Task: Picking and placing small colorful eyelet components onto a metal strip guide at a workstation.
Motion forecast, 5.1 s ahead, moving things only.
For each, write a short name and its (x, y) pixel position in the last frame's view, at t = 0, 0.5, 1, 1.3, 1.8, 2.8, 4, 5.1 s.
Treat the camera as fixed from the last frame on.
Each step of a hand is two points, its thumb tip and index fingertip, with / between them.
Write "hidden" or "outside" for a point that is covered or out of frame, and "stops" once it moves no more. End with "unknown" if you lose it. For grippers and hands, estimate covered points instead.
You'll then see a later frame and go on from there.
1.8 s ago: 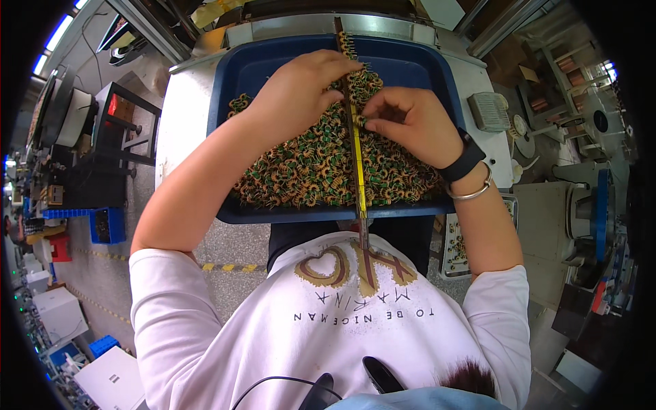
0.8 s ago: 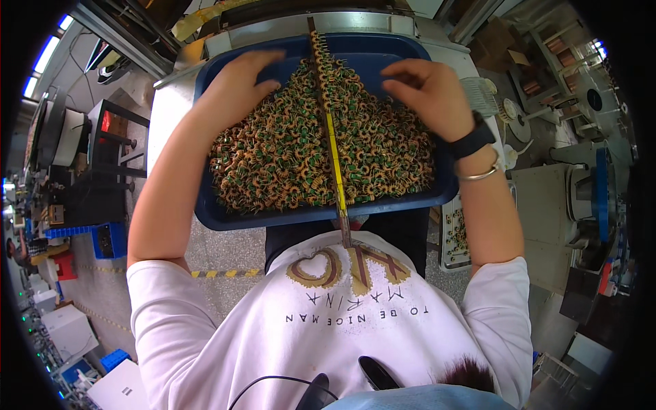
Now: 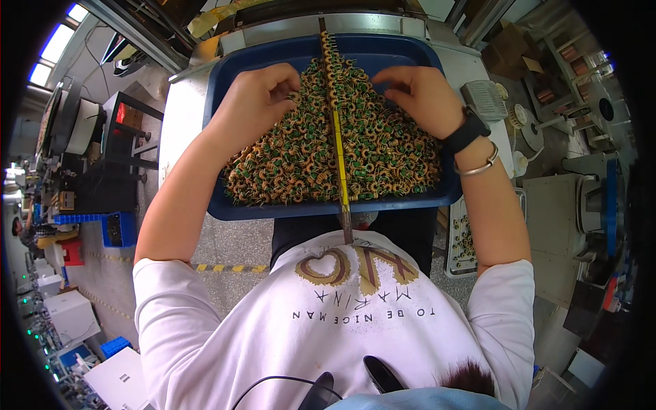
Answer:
left hand: (290, 105)/(294, 86) (315, 128)/(323, 116) (328, 117)/(326, 102) (328, 126)/(338, 98) (268, 100)/(280, 71) (309, 147)/(326, 136) (330, 156)/(350, 118) (268, 98)/(269, 87)
right hand: (389, 94)/(385, 83) (348, 125)/(350, 117) (342, 131)/(343, 108) (356, 143)/(357, 133) (408, 107)/(403, 90) (347, 155)/(356, 148) (358, 171)/(359, 158) (386, 141)/(383, 127)

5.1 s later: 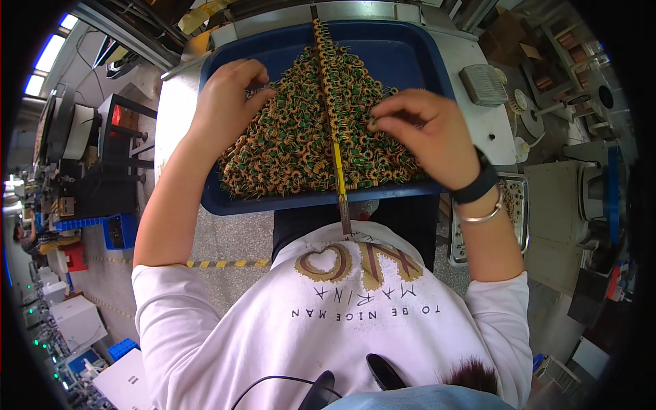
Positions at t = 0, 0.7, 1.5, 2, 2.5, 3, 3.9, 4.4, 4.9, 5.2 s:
left hand: (261, 88)/(262, 77) (302, 155)/(319, 141) (324, 170)/(332, 141) (331, 173)/(349, 132) (256, 103)/(267, 78) (268, 99)/(272, 86) (316, 186)/(327, 173) (333, 210)/(341, 173) (333, 202)/(349, 157) (332, 198)/(348, 153)
right hand: (384, 126)/(380, 113) (355, 172)/(357, 161) (348, 171)/(351, 157) (360, 185)/(360, 174) (398, 112)/(397, 102) (403, 116)/(401, 104) (356, 189)/(358, 179) (356, 198)/(356, 186) (360, 201)/(362, 189) (361, 194)/(362, 179)

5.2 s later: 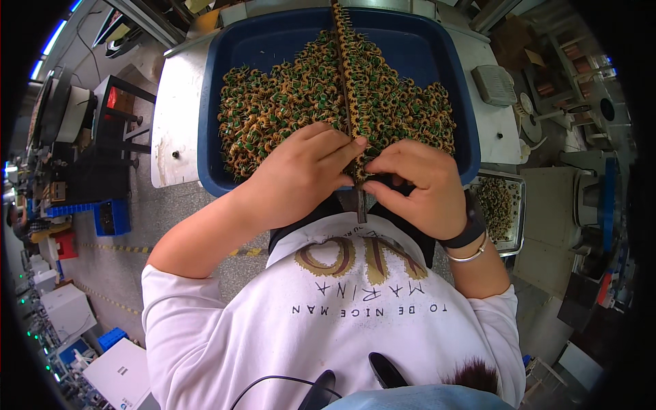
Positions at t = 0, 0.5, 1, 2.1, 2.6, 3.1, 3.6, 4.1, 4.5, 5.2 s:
left hand: (346, 185)/(366, 139) (262, 20)/(261, 3) (268, 14)/(272, 5) (281, 27)/(287, 22) (281, 27)/(286, 22) (281, 26)/(286, 22) (280, 27)/(286, 22) (278, 24)/(284, 20) (270, 17)/(277, 13) (233, 5)/(238, 1)
right hand: (376, 182)/(379, 167) (420, 30)/(416, 30) (398, 29)/(400, 32) (397, 34)/(397, 38) stops

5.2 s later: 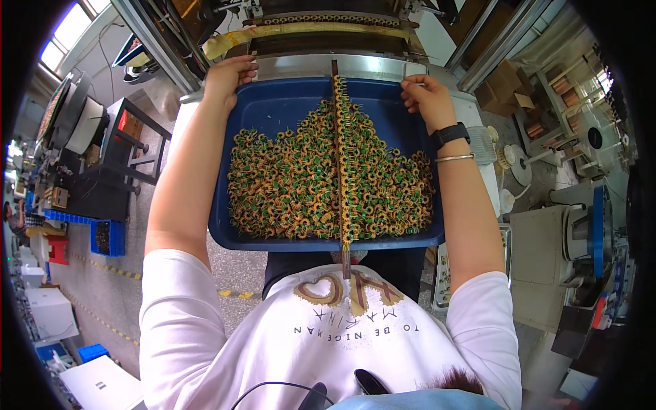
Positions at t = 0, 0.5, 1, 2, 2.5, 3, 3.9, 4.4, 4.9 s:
long metal strip with yellow tape: (341, 166) (341, 166) (341, 166) (341, 166) (345, 170) (410, 216) (334, 40) (333, 40) (331, 34)
long orange-stained metal strip: (330, 18) (330, 18) (329, 36) (421, 174) (422, 183) (422, 173) stops
left hand: (246, 61)/(250, 56) (226, 44)/(229, 43) (229, 42)/(229, 40) (341, 234)/(347, 214) (342, 278)/(345, 258) (287, 293)/(303, 279) (232, 41)/(235, 42) stops
right hand: (403, 83)/(403, 83) (437, 55)/(431, 56) (429, 36)/(426, 37) (427, 277)/(420, 270) (432, 283)/(441, 271) (539, 160)/(521, 147) (437, 44)/(431, 48) (433, 42)/(430, 49) (439, 39)/(435, 43)

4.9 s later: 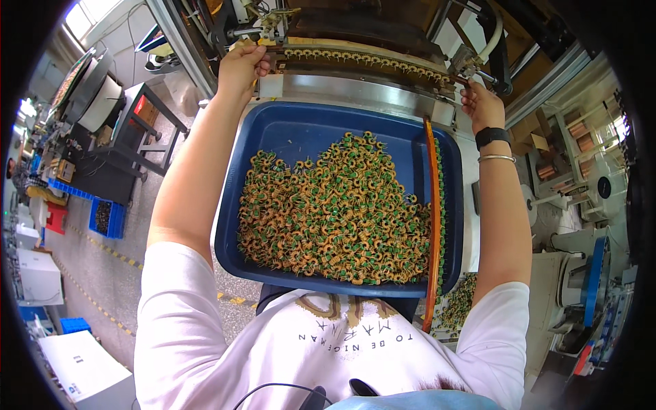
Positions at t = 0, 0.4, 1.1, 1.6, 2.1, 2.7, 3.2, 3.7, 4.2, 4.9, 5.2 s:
long metal strip with yellow tape: (364, 58) (368, 62) (367, 69) (365, 69) (366, 66) (390, 66) (390, 66) (390, 66) (390, 66) hidden hidden
long orange-stained metal strip: (436, 220) (436, 220) (436, 220) (436, 220) (436, 220) (436, 220) (429, 224) (432, 260) (424, 309) (444, 299) (444, 298)
left hand: (263, 45)/(264, 48) (271, 53)/(270, 57) (267, 55)/(266, 56) (269, 57)/(266, 57) (269, 54)/(265, 56) (367, 123)/(363, 116) (390, 169)/(406, 156) (344, 192)/(353, 180) (331, 319)/(340, 310) (384, 302)/(382, 304) (390, 301)/(386, 303)
right hand: (471, 80)/(466, 83) (468, 83)/(465, 90) (459, 87)/(454, 90) (443, 86)/(441, 87) (442, 82)/(440, 88) (513, 173)/(502, 173) (423, 321)/(420, 304) (499, 319)/(492, 308) (508, 311)/(501, 301) (476, 313)/(464, 306) (463, 307)/(457, 307)

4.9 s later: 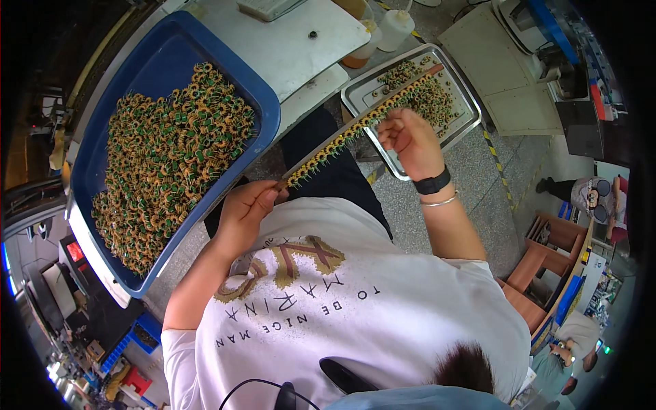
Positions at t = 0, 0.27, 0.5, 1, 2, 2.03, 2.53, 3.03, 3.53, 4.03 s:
long orange-stained metal strip: (361, 125) (360, 124) (369, 122) (366, 125) (391, 94) (389, 93) (374, 119) (320, 89) (170, 146) (194, 113)
left hand: (274, 192)/(282, 193) (282, 185)/(288, 188) (300, 174)/(303, 180) (317, 165)/(316, 174) (343, 129)/(340, 138) (343, 129)/(340, 138) (334, 153)/(331, 160) (233, 230)/(258, 224) (216, 237)/(224, 225) (109, 217)/(103, 201)
right hand: (410, 109)/(389, 111) (385, 115)/(379, 120) (387, 112)/(385, 117) (414, 99)/(409, 101) (366, 120)/(362, 126) (366, 120)/(362, 125) (418, 98)/(414, 100) (456, 98)/(445, 98) (230, 42)/(218, 33) (226, 46)/(215, 48)

